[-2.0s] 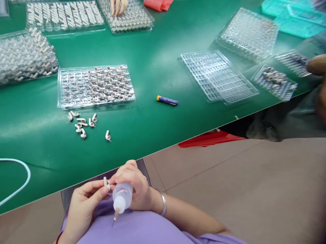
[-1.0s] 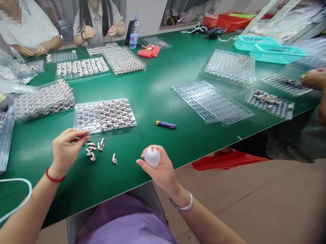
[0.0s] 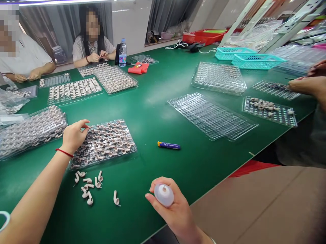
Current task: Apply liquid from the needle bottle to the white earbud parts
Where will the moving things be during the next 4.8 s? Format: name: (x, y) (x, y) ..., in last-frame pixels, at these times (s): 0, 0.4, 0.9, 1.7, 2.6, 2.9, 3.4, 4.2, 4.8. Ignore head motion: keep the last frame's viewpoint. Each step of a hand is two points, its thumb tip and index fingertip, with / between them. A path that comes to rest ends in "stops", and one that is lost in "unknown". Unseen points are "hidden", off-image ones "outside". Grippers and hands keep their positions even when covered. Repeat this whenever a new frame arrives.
translucent needle bottle: (164, 194) (165, 194) (163, 191) (141, 197) (128, 200) (131, 208) (137, 217) (139, 231) (142, 228)
white earbud shell: (88, 127) (90, 128) (94, 130) stops
white earbud shell: (116, 199) (116, 199) (118, 200) (123, 205) (121, 211) (116, 211) (104, 220) (105, 223) (117, 239)
left hand: (86, 129)/(89, 123) (87, 129)/(88, 123) (117, 192)/(109, 199) (121, 205)/(120, 210) (120, 211)/(122, 213) (121, 216)/(123, 214) (101, 224)/(104, 219) (99, 230)/(103, 222) (109, 239)/(117, 232)
right hand: (149, 192)/(154, 189) (149, 193)/(155, 189) (152, 197)/(158, 183) (135, 204)/(136, 190) (132, 210)/(126, 197) (132, 218)/(125, 202) (136, 232)/(135, 204) outside/(131, 216) outside/(127, 221)

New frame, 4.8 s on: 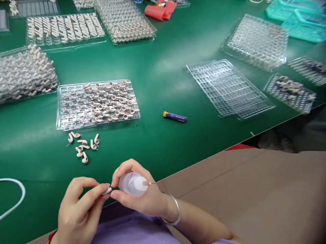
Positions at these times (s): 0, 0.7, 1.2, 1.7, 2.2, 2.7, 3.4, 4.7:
translucent needle bottle: (133, 184) (135, 192) (130, 172) (125, 183) (124, 183) (124, 183) (121, 232) (115, 233)
white earbud shell: (107, 191) (109, 200) (92, 175) (92, 174) (93, 174) (93, 175) (105, 216) (106, 213)
left hand: (100, 191)/(108, 186) (104, 200)/(116, 196) (88, 180)/(93, 172) (88, 179)/(91, 171) (89, 179)/(92, 171) (88, 179)/(92, 172) (107, 222)/(113, 218) (113, 218)/(114, 213)
right hand: (112, 196)/(119, 179) (113, 208)/(118, 191) (123, 185)/(125, 163) (121, 190)/(118, 173) (120, 190)/(117, 173) (120, 189)/(117, 173) (117, 222)/(112, 218) (119, 219)/(111, 220)

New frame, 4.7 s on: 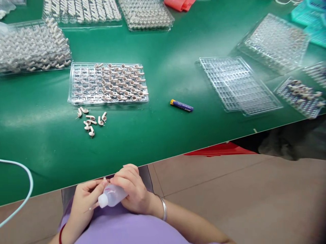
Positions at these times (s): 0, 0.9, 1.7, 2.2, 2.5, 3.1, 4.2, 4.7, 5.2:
translucent needle bottle: (113, 195) (147, 142) (146, 125) (147, 126) (146, 126) (145, 125) (146, 127) (145, 126) (123, 133)
white earbud shell: (105, 180) (105, 176) (92, 65) hidden hidden hidden hidden hidden hidden
white earbud shell: (84, 110) (84, 110) (84, 110) (84, 110) (84, 110) (84, 110) hidden (78, 114) (87, 131)
left hand: (111, 184)/(112, 183) (101, 175)/(106, 171) (90, 68)/(93, 72) (81, 97)/(79, 102) (84, 111)/(80, 115) (78, 87)/(80, 88) (83, 97)/(80, 103) (80, 114)/(77, 118) (82, 134)/(82, 134)
right hand: (117, 186)/(110, 184) (140, 151)/(144, 136) (138, 129)/(142, 120) (140, 131)/(144, 121) (139, 131)/(143, 121) (137, 130)/(141, 120) (139, 131)/(143, 122) (136, 132)/(141, 122) (108, 144)/(113, 129)

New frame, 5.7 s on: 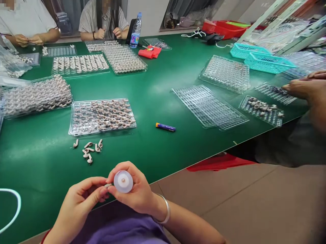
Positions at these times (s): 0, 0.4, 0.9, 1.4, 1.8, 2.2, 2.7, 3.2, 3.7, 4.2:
translucent needle bottle: (123, 181) (124, 190) (126, 194) (127, 196) (128, 196) (129, 191) (128, 186) (126, 190) stops
white earbud shell: (107, 186) (111, 194) (111, 198) (113, 199) (113, 200) (115, 198) (97, 180) stops
left hand: (106, 188)/(109, 183) (113, 200)/(114, 201) (114, 202)/(116, 205) (117, 202)/(116, 207) (117, 203)/(117, 209) (117, 200)/(119, 203) (93, 188)/(97, 180) (94, 186)/(97, 177) stops
right hand: (109, 193)/(114, 176) (116, 201)/(115, 187) (119, 206)/(117, 192) (119, 208)/(118, 195) (121, 210)/(120, 196) (120, 206)/(120, 188) (126, 198)/(126, 176) (126, 198)/(121, 181) stops

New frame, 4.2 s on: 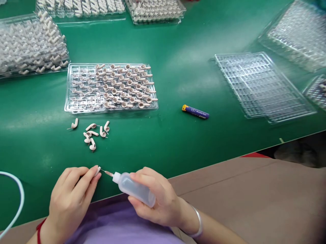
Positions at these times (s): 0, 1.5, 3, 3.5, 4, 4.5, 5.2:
translucent needle bottle: (135, 188) (120, 229) (162, 153) (162, 153) (163, 153) (134, 175) (128, 194)
white earbud shell: (98, 171) (109, 206) (94, 72) (94, 78) hidden hidden (97, 81)
white earbud shell: (75, 124) (75, 124) (75, 124) (75, 124) (68, 123) (76, 170) (86, 183)
left hand: (93, 175)/(97, 167) (115, 206)/(116, 208) (89, 76)/(94, 77) (89, 82)/(93, 82) (76, 125)/(68, 126) (77, 172)/(83, 161) (87, 187)/(93, 180)
right hand: (135, 196)/(131, 178) (122, 213)/(114, 212) (143, 157)/(153, 145) (143, 157)/(154, 146) (143, 158)/(152, 145) (128, 185)/(132, 165) (124, 202)/(123, 183)

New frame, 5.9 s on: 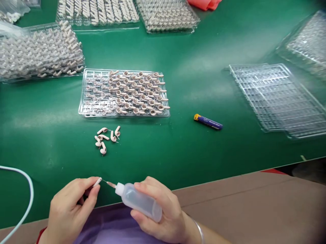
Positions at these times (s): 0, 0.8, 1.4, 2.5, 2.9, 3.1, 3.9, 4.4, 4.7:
translucent needle bottle: (140, 201) (139, 200) (142, 201) (136, 200) (136, 201) (143, 198) outside (127, 237) (128, 234)
white earbud shell: (97, 182) (101, 180) (97, 181) (98, 183) (98, 183) (98, 183) (113, 218) (115, 210) (116, 207)
left hand: (95, 189)/(101, 183) (95, 188)/(102, 180) (90, 190)/(97, 181) (89, 193)/(98, 186) (89, 193)/(99, 186) (89, 192)/(98, 186) (119, 230)/(119, 220) (122, 218)/(119, 220) (121, 213)/(120, 216)
right hand: (134, 209)/(134, 187) (136, 208)/(135, 187) (138, 210)/(137, 186) (132, 208)/(130, 187) (133, 208)/(130, 187) (137, 209)/(138, 182) (125, 231)/(122, 235) (128, 218)/(122, 220) (127, 219)/(121, 218)

